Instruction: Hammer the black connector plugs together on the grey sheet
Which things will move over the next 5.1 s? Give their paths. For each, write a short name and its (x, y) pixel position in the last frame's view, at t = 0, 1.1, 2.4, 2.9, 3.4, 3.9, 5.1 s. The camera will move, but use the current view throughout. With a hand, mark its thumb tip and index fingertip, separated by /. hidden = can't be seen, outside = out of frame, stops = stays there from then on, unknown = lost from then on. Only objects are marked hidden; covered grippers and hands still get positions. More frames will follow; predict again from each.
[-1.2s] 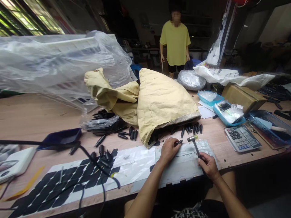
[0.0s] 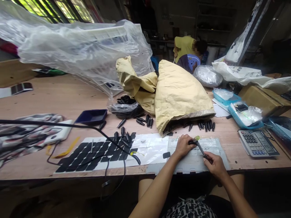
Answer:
small hammer with yellow tip: (201, 149) (206, 146) (205, 147) (203, 150) (200, 150) (208, 147) (206, 156)
black connector plug: (191, 127) (191, 127) (193, 143) (192, 142) (192, 143) (190, 142) (191, 141)
left hand: (196, 145)/(195, 142) (195, 181)/(194, 189) (193, 145)/(193, 143) (193, 144)/(192, 142) (193, 145)/(192, 143) (192, 143)/(191, 141) (191, 141)/(191, 142)
right hand: (205, 158)/(203, 154) (209, 156)/(206, 152) (207, 156)/(205, 151) (206, 159)/(204, 155) (205, 160)/(202, 155) (214, 154)/(212, 149) (217, 129)/(216, 126)

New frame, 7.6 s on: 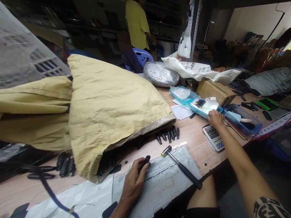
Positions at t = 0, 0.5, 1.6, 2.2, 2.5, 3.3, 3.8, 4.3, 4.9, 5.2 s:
black connector plug: (145, 161) (146, 161) (148, 161) stops
blue tray with white bags and black item: (206, 108) (204, 105) (200, 106) stops
right hand: (207, 117)/(209, 116) (203, 113)/(204, 111) (181, 133)/(180, 137) (160, 154)/(156, 157) (158, 156)/(155, 159) (159, 147)/(151, 147) (153, 154)/(154, 152) (152, 154)/(151, 155) (158, 149)/(160, 150) (158, 153)/(158, 149)

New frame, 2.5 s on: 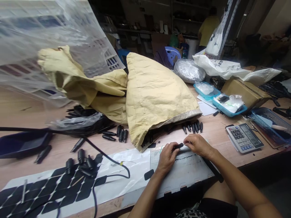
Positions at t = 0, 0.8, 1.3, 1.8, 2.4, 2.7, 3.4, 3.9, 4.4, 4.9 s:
right hand: (186, 143)/(184, 145) (189, 135)/(183, 134) (185, 140)/(184, 139) (183, 140)/(182, 141) (188, 137)/(189, 139) (188, 140)/(187, 137) (184, 141)/(184, 141) (184, 142)/(182, 142) (182, 143)/(179, 144) (187, 141)/(183, 138)

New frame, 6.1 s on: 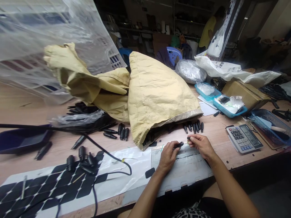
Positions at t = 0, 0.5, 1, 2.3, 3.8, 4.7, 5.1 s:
right hand: (189, 138)/(188, 137) (192, 139)/(190, 137) (193, 138)/(191, 136) (188, 139)/(185, 140) (188, 142)/(187, 141) (185, 143)/(184, 143) (184, 145)/(181, 145)

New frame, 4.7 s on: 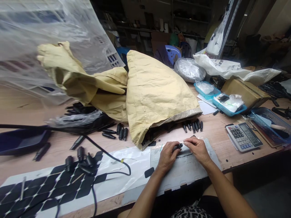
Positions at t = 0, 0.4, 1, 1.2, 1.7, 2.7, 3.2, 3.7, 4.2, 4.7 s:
black connector plug: (178, 146) (178, 146) (179, 146) (179, 146) (180, 146) (180, 147) (181, 149) (180, 145) (181, 146) (184, 150)
right hand: (184, 142)/(183, 142) (183, 144)/(180, 145) (188, 143)/(183, 141) (188, 142)/(183, 139) (187, 144)/(181, 144) (186, 145)/(182, 146) (183, 149)/(185, 148) (185, 143)/(184, 139) (183, 143)/(182, 143) (185, 152)/(182, 149)

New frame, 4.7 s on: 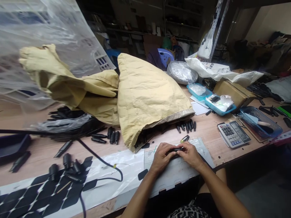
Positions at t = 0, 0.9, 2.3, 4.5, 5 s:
small hammer with yellow tip: (186, 139) (186, 139) (187, 151) (194, 150) (190, 151)
right hand: (179, 151)/(176, 148) (183, 151)/(181, 150) (192, 158)/(187, 159) (197, 160)/(195, 150) (194, 161)/(189, 150)

